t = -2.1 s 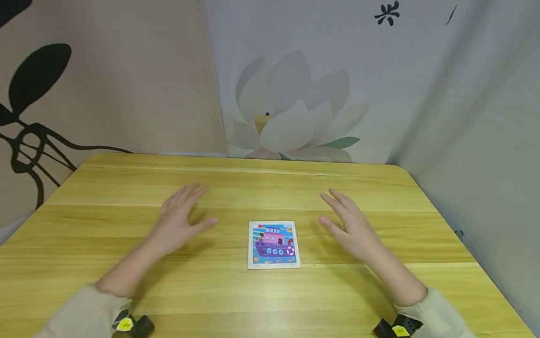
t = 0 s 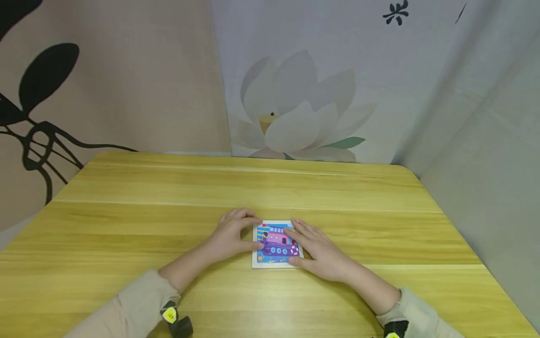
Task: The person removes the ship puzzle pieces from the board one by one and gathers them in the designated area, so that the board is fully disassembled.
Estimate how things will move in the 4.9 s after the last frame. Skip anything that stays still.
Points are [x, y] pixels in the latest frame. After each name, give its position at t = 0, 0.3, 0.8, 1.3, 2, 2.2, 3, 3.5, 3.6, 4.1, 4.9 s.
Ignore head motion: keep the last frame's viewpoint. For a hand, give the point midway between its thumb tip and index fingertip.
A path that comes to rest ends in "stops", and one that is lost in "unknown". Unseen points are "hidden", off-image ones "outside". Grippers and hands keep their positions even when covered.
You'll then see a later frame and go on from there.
striped corner puzzle piece: [263, 231] [265, 231] [264, 231] [264, 231] [264, 231] [265, 231] [264, 230] [261, 227] [258, 225] [239, 223] [209, 223]
left hand: [258, 234] [260, 234] [259, 235] [260, 236] [260, 235] [260, 235] [257, 226] [253, 221] [250, 220] [233, 217] [204, 217]

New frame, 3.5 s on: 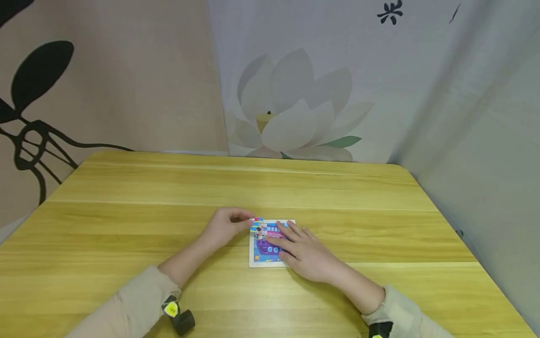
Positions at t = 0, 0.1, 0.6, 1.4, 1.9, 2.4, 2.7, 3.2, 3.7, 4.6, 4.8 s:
striped corner puzzle piece: [257, 226] [254, 224] [235, 222] [205, 222] [195, 227] stops
left hand: [249, 221] [247, 219] [229, 216] [199, 216] [190, 220] [187, 223] [187, 225] [187, 224] [187, 224] [203, 215] [211, 216]

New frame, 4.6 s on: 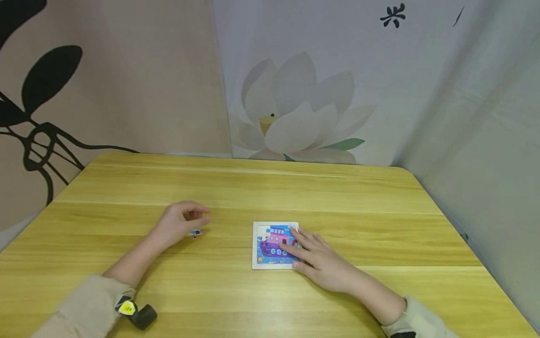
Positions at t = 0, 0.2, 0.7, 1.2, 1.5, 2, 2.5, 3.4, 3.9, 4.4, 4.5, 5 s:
left hand: [206, 216] [214, 217] [236, 224] [254, 228] [261, 230] [265, 232] [264, 232] [269, 231] [269, 230] [269, 227] [270, 227] [269, 223]

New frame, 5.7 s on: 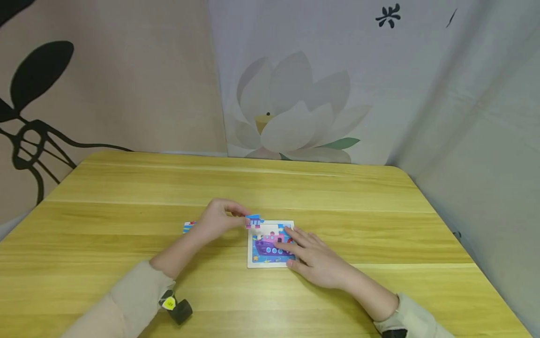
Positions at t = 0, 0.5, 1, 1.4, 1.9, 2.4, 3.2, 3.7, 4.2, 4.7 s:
puzzle piece with pink cabin windows: [254, 222] [234, 223] [221, 223] [217, 226] stops
left hand: [245, 219] [225, 219] [213, 221] [209, 223] [208, 224] [208, 224] [210, 221] [219, 218] [239, 223] [261, 228]

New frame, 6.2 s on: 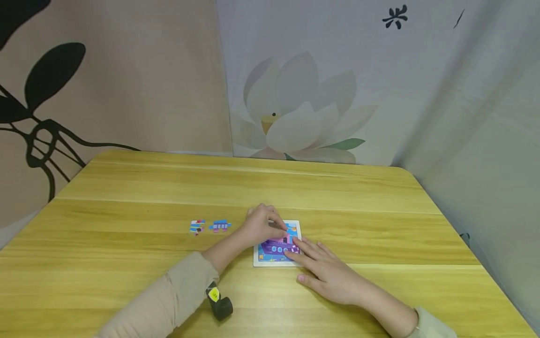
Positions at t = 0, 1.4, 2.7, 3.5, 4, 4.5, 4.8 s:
blue sky corner puzzle piece: [291, 229] [290, 228] [260, 217] [244, 225] stops
left hand: [282, 233] [283, 224] [254, 211] [238, 219] stops

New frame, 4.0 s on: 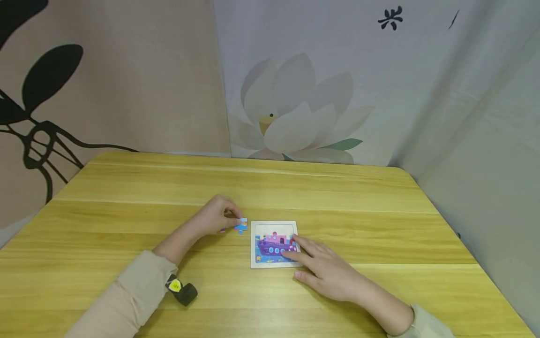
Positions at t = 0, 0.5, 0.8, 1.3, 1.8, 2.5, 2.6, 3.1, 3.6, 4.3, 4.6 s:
left hand: [236, 222] [236, 222] [239, 220] [252, 227] [259, 241] stops

